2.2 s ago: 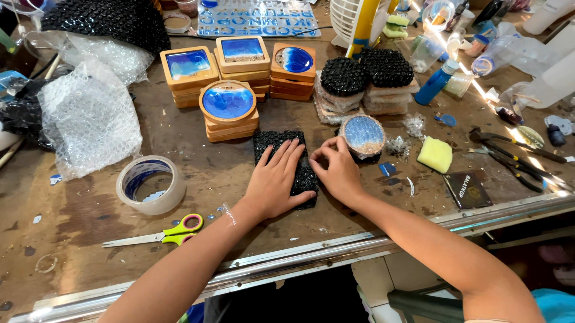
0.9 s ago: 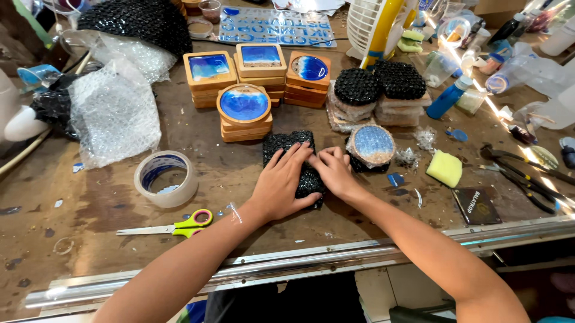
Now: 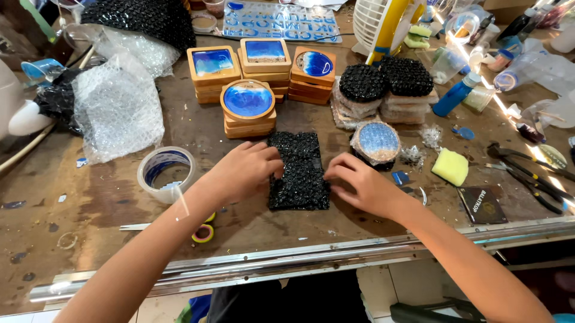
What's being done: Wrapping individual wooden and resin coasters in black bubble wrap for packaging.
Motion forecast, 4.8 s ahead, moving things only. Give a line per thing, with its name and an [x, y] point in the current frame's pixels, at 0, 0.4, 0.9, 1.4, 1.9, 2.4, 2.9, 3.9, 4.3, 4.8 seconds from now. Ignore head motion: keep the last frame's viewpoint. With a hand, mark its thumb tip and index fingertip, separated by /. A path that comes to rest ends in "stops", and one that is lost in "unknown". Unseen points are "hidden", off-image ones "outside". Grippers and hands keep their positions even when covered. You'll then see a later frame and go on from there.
strip of clear tape: [181, 203] [174, 204] [176, 205] [177, 204] [175, 205] [181, 208] [187, 209] [214, 230] stops
left hand: [264, 184]/[272, 176] [268, 193]/[274, 174] [271, 193]/[275, 174] [271, 194]/[273, 175] [270, 195]/[274, 176] [274, 197]/[278, 175] [277, 196]/[282, 173] [303, 196]/[298, 193] [303, 199]/[306, 188] [301, 188]/[301, 192]
right hand: [333, 187]/[326, 178] [328, 192]/[319, 180] [319, 206]/[325, 195] [324, 202]/[325, 200] [333, 197]/[329, 175] [325, 201]/[316, 182] [320, 192]/[318, 182] [314, 206]/[321, 186] [318, 193]/[323, 191] [328, 187]/[327, 186]

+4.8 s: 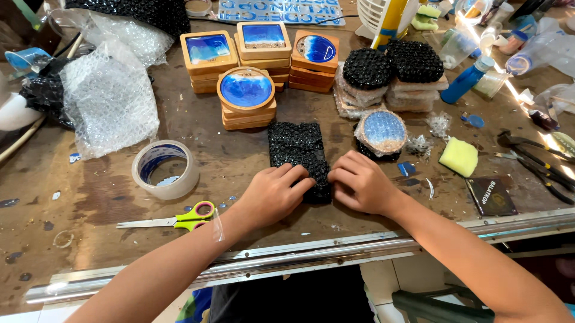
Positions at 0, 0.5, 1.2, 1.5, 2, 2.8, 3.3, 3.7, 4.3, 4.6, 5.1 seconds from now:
strip of clear tape: [217, 226] [216, 226] [182, 210] [190, 210] [194, 214] [201, 220] [198, 222] [199, 223] [210, 227] [211, 221] [206, 216]
left hand: [304, 183]/[304, 187] [303, 187]/[304, 185] [276, 190]/[280, 174] [279, 189]/[281, 179] [284, 192]/[280, 184] [293, 192]/[293, 195] [286, 204]/[285, 194] [288, 196]/[283, 196] [297, 190]/[289, 193] [297, 187]/[292, 188] [301, 189]/[291, 186]
right hand: [332, 182]/[331, 180] [329, 188]/[327, 188] [328, 188]/[325, 188] [329, 188]/[324, 188] [329, 190]/[323, 189] [325, 197]/[323, 195] [324, 194]/[320, 194] [320, 200]/[317, 194] [323, 183]/[324, 182] [317, 191]/[325, 184] [316, 182]/[324, 184]

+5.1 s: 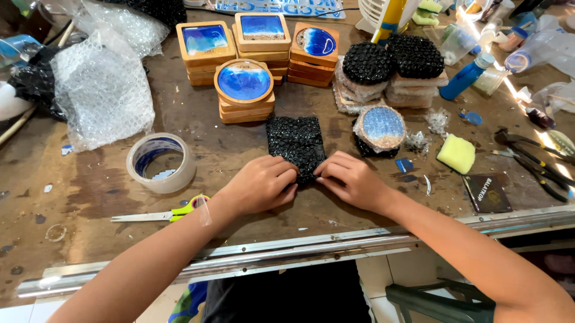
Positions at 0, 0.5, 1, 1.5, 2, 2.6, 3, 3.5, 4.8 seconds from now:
coaster in black bubble wrap: [296, 149] [294, 148] [292, 146] [292, 148] [303, 157] [306, 154] [317, 147] [314, 151] [309, 153]
strip of clear tape: [203, 212] hidden hidden hidden [205, 205] [214, 218] [232, 203] hidden hidden
left hand: [300, 185]/[290, 181] [295, 175]/[289, 173] [289, 167]/[290, 160] [287, 165]/[290, 154] [280, 151]/[279, 152] [295, 173]/[285, 157] [267, 176]/[255, 170] [235, 182]/[235, 175] [296, 179]/[285, 140]
right hand: [315, 178]/[323, 180] [313, 171]/[322, 168] [307, 170]/[317, 144] [306, 167]/[292, 137] [300, 178]/[304, 137] [302, 170]/[312, 136] [261, 175]/[252, 169] [222, 223]/[228, 216] [285, 157]/[296, 158]

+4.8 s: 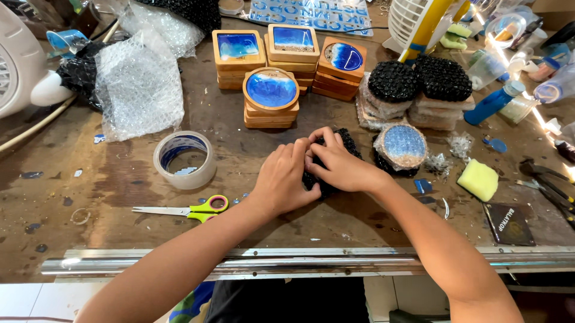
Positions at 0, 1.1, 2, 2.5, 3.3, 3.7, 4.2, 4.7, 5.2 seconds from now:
left hand: [314, 187]/[308, 148] [314, 187]/[304, 157] [315, 187]/[304, 162] [315, 184]/[303, 164] [317, 184]/[306, 160] [296, 168]/[304, 162] [286, 156]/[297, 144] [301, 163]/[312, 153] [305, 171]/[301, 163]
right hand: [306, 165]/[317, 166] [307, 166]/[319, 156] [321, 168]/[328, 171] [315, 176]/[331, 169] [323, 165]/[324, 159] [312, 173]/[307, 173] [310, 169]/[302, 163] [317, 175]/[328, 172] [343, 155]/[344, 141]

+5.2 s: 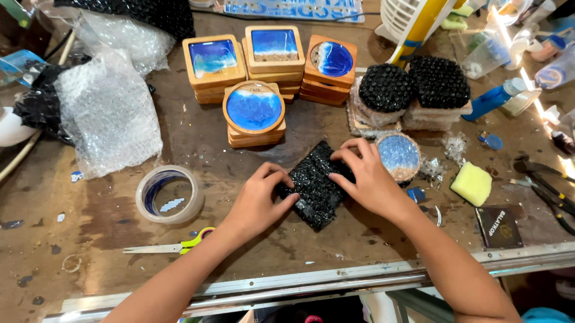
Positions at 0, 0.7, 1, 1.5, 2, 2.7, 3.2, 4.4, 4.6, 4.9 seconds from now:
coaster in black bubble wrap: [316, 186] [303, 197] [301, 186] [304, 184] [302, 165] [304, 170] stops
left hand: [295, 197]/[290, 187] [287, 195]/[265, 161] [287, 181]/[270, 158] [294, 171]/[290, 171] [289, 146]/[286, 148] [286, 155]/[264, 157] [287, 161]/[274, 159] [291, 158]/[282, 155] [293, 157]/[284, 155] [290, 155]/[289, 154]
right hand: [333, 176]/[334, 161] [319, 186]/[329, 162] [324, 172]/[343, 143] [322, 170]/[331, 157] [324, 146]/[343, 136] [323, 160]/[329, 147] [322, 160]/[339, 152] [324, 159]/[330, 155] stops

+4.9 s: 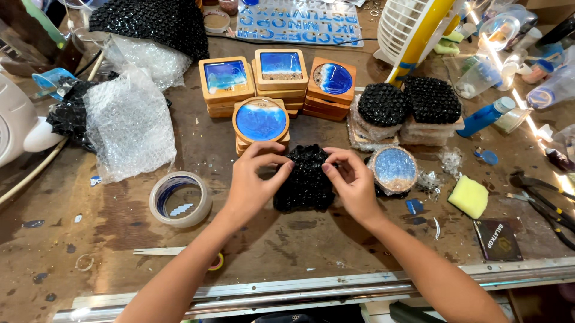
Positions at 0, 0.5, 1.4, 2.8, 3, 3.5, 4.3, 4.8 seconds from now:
coaster in black bubble wrap: [305, 179] [304, 186] [303, 189] [324, 201] [317, 198] stops
strip of clear tape: hidden [213, 228] hidden hidden hidden hidden [249, 241] [255, 242]
left hand: [292, 163]/[292, 162] [298, 177]/[297, 159] [300, 183]/[298, 176] [295, 211]/[296, 199] [280, 213]/[293, 207] [295, 208]/[292, 202] stops
right hand: [325, 164]/[327, 161] [324, 174]/[331, 170] [323, 174]/[320, 177] [299, 180]/[301, 155] [287, 189]/[286, 165] [298, 181]/[301, 161] [248, 244]/[252, 245] [265, 241]/[270, 251]

